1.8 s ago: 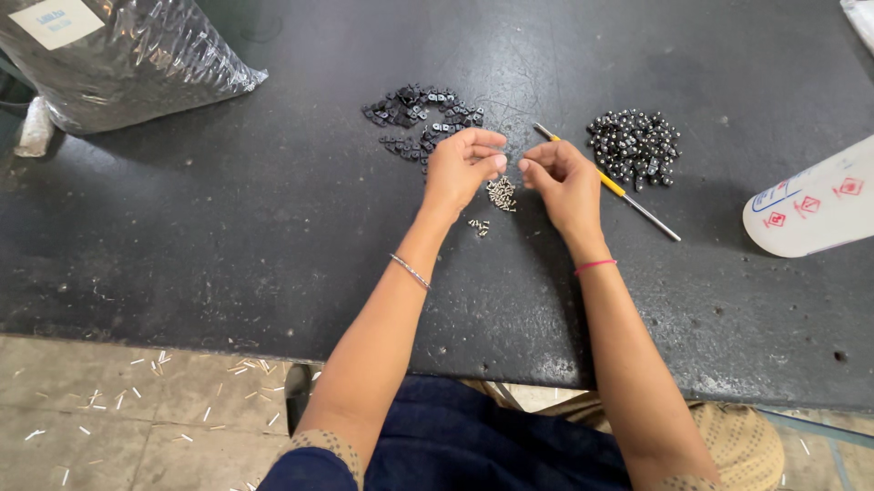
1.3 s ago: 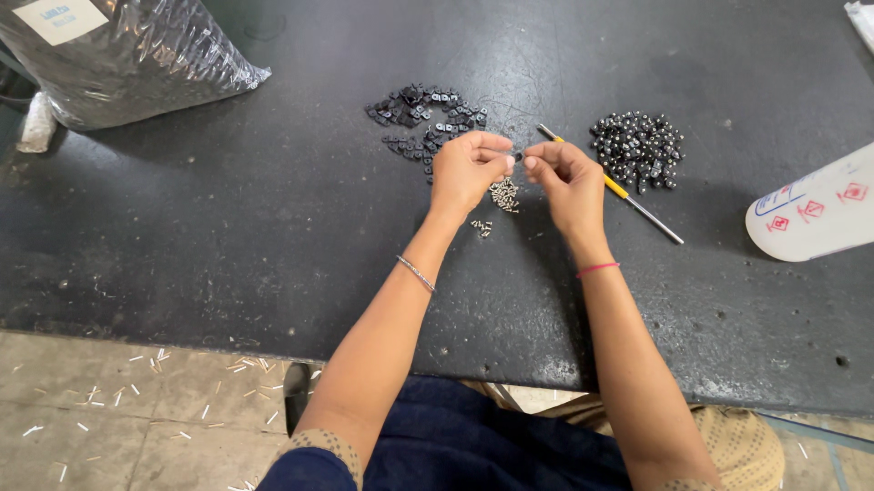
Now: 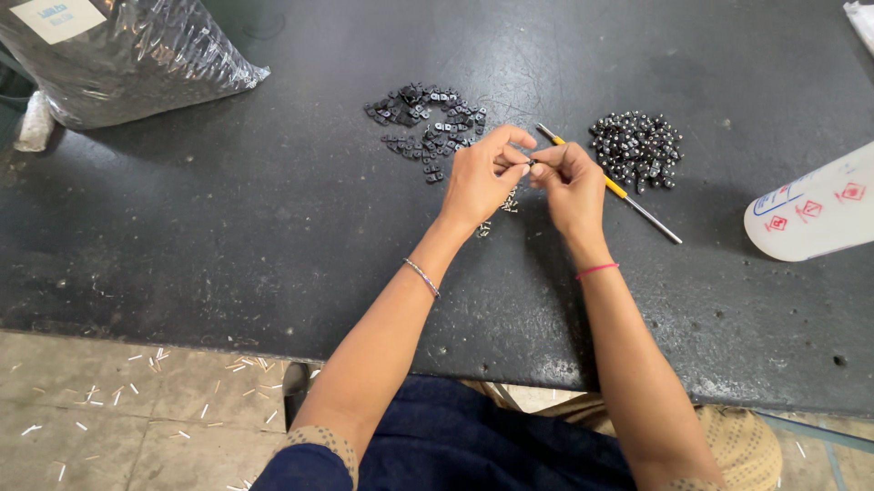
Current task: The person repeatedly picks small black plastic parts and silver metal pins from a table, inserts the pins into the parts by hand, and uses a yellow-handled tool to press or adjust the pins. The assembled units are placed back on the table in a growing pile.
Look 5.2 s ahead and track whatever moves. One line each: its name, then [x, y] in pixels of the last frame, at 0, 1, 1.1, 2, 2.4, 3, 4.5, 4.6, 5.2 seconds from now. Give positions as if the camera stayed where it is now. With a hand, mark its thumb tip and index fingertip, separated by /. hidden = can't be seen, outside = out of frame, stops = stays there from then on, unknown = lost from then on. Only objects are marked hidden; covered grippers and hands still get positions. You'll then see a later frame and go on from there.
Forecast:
small black plastic part: [530, 161] [499, 129] [499, 128] [510, 138] [527, 150] [528, 159] hidden hidden hidden
small black plastic part: hidden hidden hidden hidden hidden hidden hidden [476, 153] [483, 133]
left hand: [523, 165]/[526, 143] [496, 133]/[501, 126] [497, 134]/[502, 130] [506, 146]/[510, 136] [522, 157]/[518, 150] [520, 165]/[519, 158] [472, 153]/[474, 147] [475, 154]/[476, 152] [478, 138]/[482, 132]
right hand: [535, 165]/[538, 159] [508, 178]/[510, 169] [516, 172]/[517, 164] [540, 149]/[543, 144] [537, 153]/[541, 148] [533, 161]/[537, 151] [549, 159]/[548, 151] [542, 163]/[541, 156] [515, 192]/[513, 180]

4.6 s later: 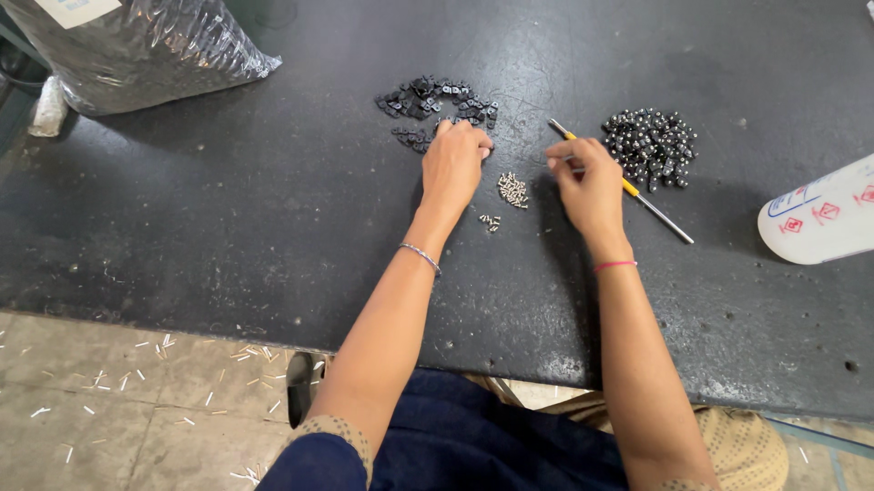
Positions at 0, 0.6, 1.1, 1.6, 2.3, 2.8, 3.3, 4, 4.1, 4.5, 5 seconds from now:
small black plastic part: [488, 149] [495, 129] [515, 144] [533, 149] [541, 159] [547, 162] [519, 124] [515, 123] [514, 124] [507, 122] [503, 123]
tiny silver metal pin: hidden hidden hidden hidden hidden hidden hidden hidden [527, 163] [537, 158] [546, 151]
left hand: [486, 149]/[487, 147] [490, 133]/[494, 127] [510, 149]/[512, 140] [526, 156]/[524, 150] [534, 162]/[532, 154] [538, 166]/[540, 160] [510, 128]/[511, 119] [510, 126]/[520, 124] [511, 127]/[519, 124] [508, 123]/[512, 122] [504, 123]/[507, 123]
right hand: [553, 161]/[553, 153] [525, 189]/[523, 176] [542, 161]/[546, 159] [546, 155]/[546, 148] [546, 161]/[548, 148] [547, 163]/[549, 155] [524, 178]/[522, 163] [524, 172]/[527, 163] [533, 169]/[535, 159] [546, 163]/[548, 154] [551, 152]/[556, 151]

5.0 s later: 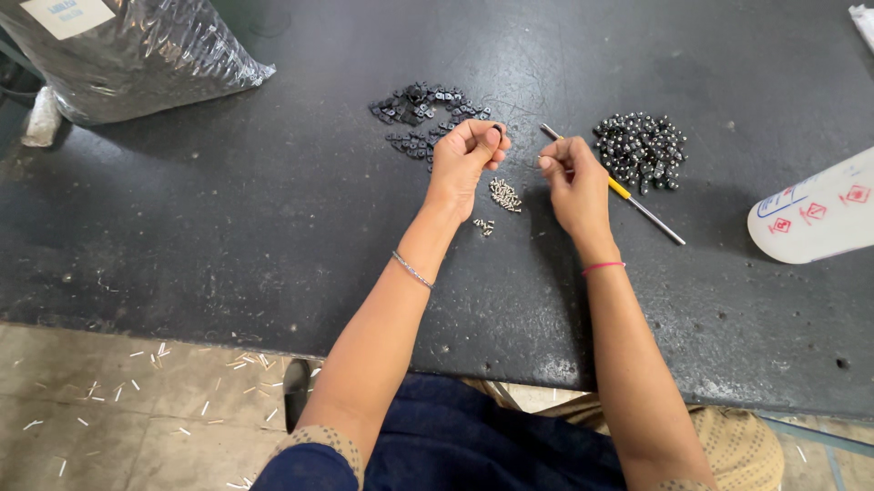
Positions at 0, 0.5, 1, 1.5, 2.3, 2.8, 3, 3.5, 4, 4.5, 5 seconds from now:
yellow-handled metal tool: [613, 184] [613, 184] [613, 184] [613, 184] [613, 184] [613, 184] [610, 185] [568, 174] [564, 176] [571, 178] [572, 182]
small black plastic part: [497, 130] [520, 142] [531, 148] [531, 155] [535, 158] [507, 134] [503, 134] [480, 126] [481, 126] [485, 136] [487, 140]
left hand: [498, 130]/[501, 130] [514, 146]/[519, 142] [522, 152]/[523, 146] [526, 157]/[527, 151] [533, 168]/[537, 146] [503, 139]/[509, 128] [498, 139]/[505, 131] [476, 130]/[483, 124] [477, 129]/[482, 124] [482, 137]/[487, 131] [486, 142]/[489, 136]
right hand: [544, 157]/[549, 157] [546, 150]/[549, 150] [537, 151]/[545, 149] [537, 156]/[539, 150] [543, 155]/[538, 155] [588, 161]/[594, 154] [586, 170]/[591, 165] [540, 159]/[546, 149] [536, 167]/[541, 153] [541, 171]/[549, 161] [528, 175]/[549, 161]

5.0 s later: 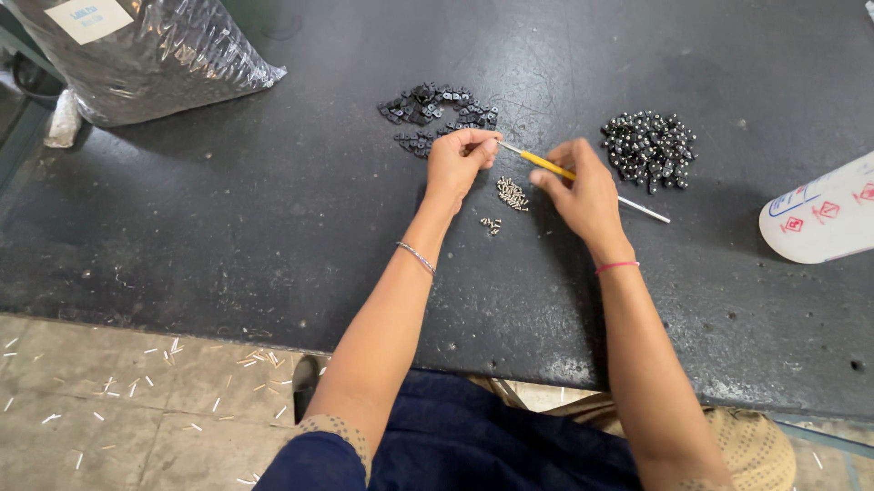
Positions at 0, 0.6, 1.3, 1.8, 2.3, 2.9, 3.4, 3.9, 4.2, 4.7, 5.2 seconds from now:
yellow-handled metal tool: [582, 181] [583, 181] [581, 180] [584, 179] [584, 178] [586, 180] [597, 200] stops
small black plastic part: [496, 140] [495, 141] [495, 140] [498, 142] [497, 141] [501, 143] [513, 151] hidden hidden hidden hidden
small black plastic part: hidden hidden hidden hidden hidden hidden hidden hidden [481, 166] [484, 170] [485, 140]
left hand: [495, 142]/[498, 136] [495, 143]/[500, 135] [495, 145]/[499, 135] [497, 147]/[502, 138] [496, 145]/[501, 137] [498, 146]/[503, 138] [509, 148]/[515, 135] [489, 130]/[487, 118] [454, 119]/[451, 113] [484, 168]/[479, 159] [484, 140]/[479, 142]
right hand: [537, 175]/[559, 161] [555, 161]/[555, 167] [550, 169]/[561, 164] [557, 163]/[557, 169] [547, 167]/[553, 158] [555, 160]/[553, 164] [549, 156]/[551, 143] [641, 139]/[650, 126] [643, 140]/[641, 129] [534, 179]/[532, 167] [515, 183]/[509, 171]

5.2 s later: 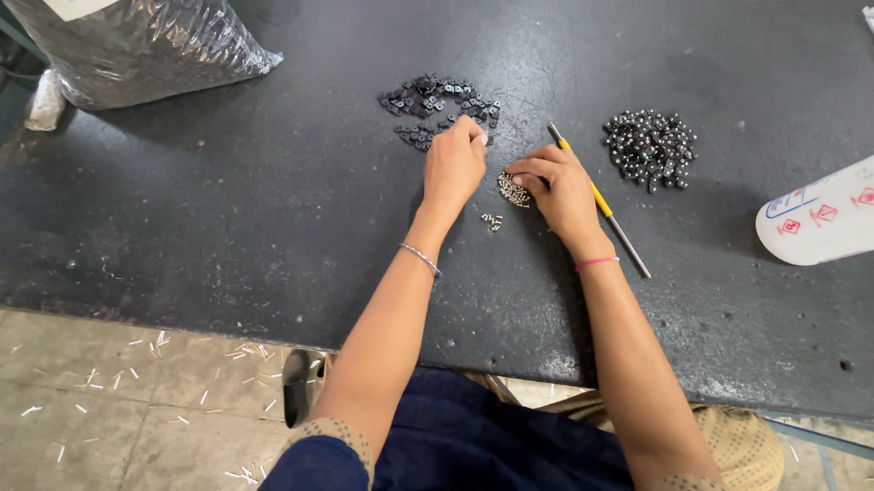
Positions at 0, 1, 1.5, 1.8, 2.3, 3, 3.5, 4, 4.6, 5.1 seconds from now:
small black plastic part: [485, 135] [525, 146] [529, 152] [535, 158] [538, 144] [516, 132] [535, 147] [534, 149] [539, 155] [536, 158]
left hand: [483, 136]/[478, 138] [521, 153]/[517, 144] [524, 158]/[523, 152] [526, 161]/[528, 153] [531, 148]/[531, 139] [512, 139]/[516, 127] [529, 154]/[527, 146] [527, 156]/[526, 149] [533, 160]/[531, 153] [530, 163]/[526, 158]
right hand: [515, 180]/[509, 168] [533, 153]/[541, 148] [536, 153]/[545, 149] [545, 158]/[543, 154] [542, 155]/[542, 147] [527, 169]/[530, 161] [545, 150]/[551, 147] [543, 150]/[549, 150] [546, 154]/[545, 149] [542, 159]/[544, 157]

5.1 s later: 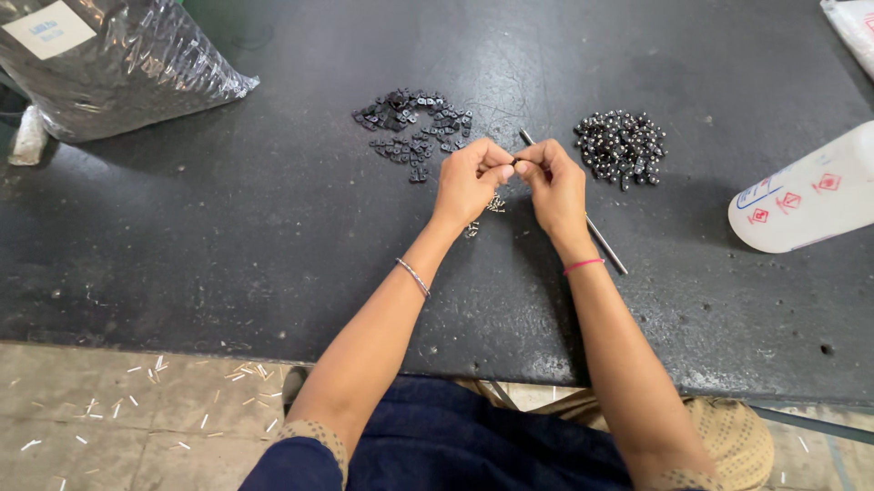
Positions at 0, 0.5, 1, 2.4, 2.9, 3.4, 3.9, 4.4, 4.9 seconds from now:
small black plastic part: hidden hidden hidden [468, 137] [489, 148] [510, 156] [515, 161] [522, 157] [490, 132]
left hand: [510, 168]/[506, 163] [518, 169]/[514, 165] [522, 171]/[517, 167] [461, 134]/[462, 133] [484, 157]/[485, 142] [507, 163]/[502, 156] [509, 167]/[506, 159] [517, 162]/[515, 153] [485, 134]/[483, 130]
right hand: [521, 163]/[523, 161] [530, 155]/[534, 161] [526, 157]/[536, 162] [508, 201]/[501, 185] [504, 186]/[506, 179] [518, 160]/[525, 156] [521, 160]/[531, 157] [527, 155]/[527, 154] [502, 191]/[496, 181]

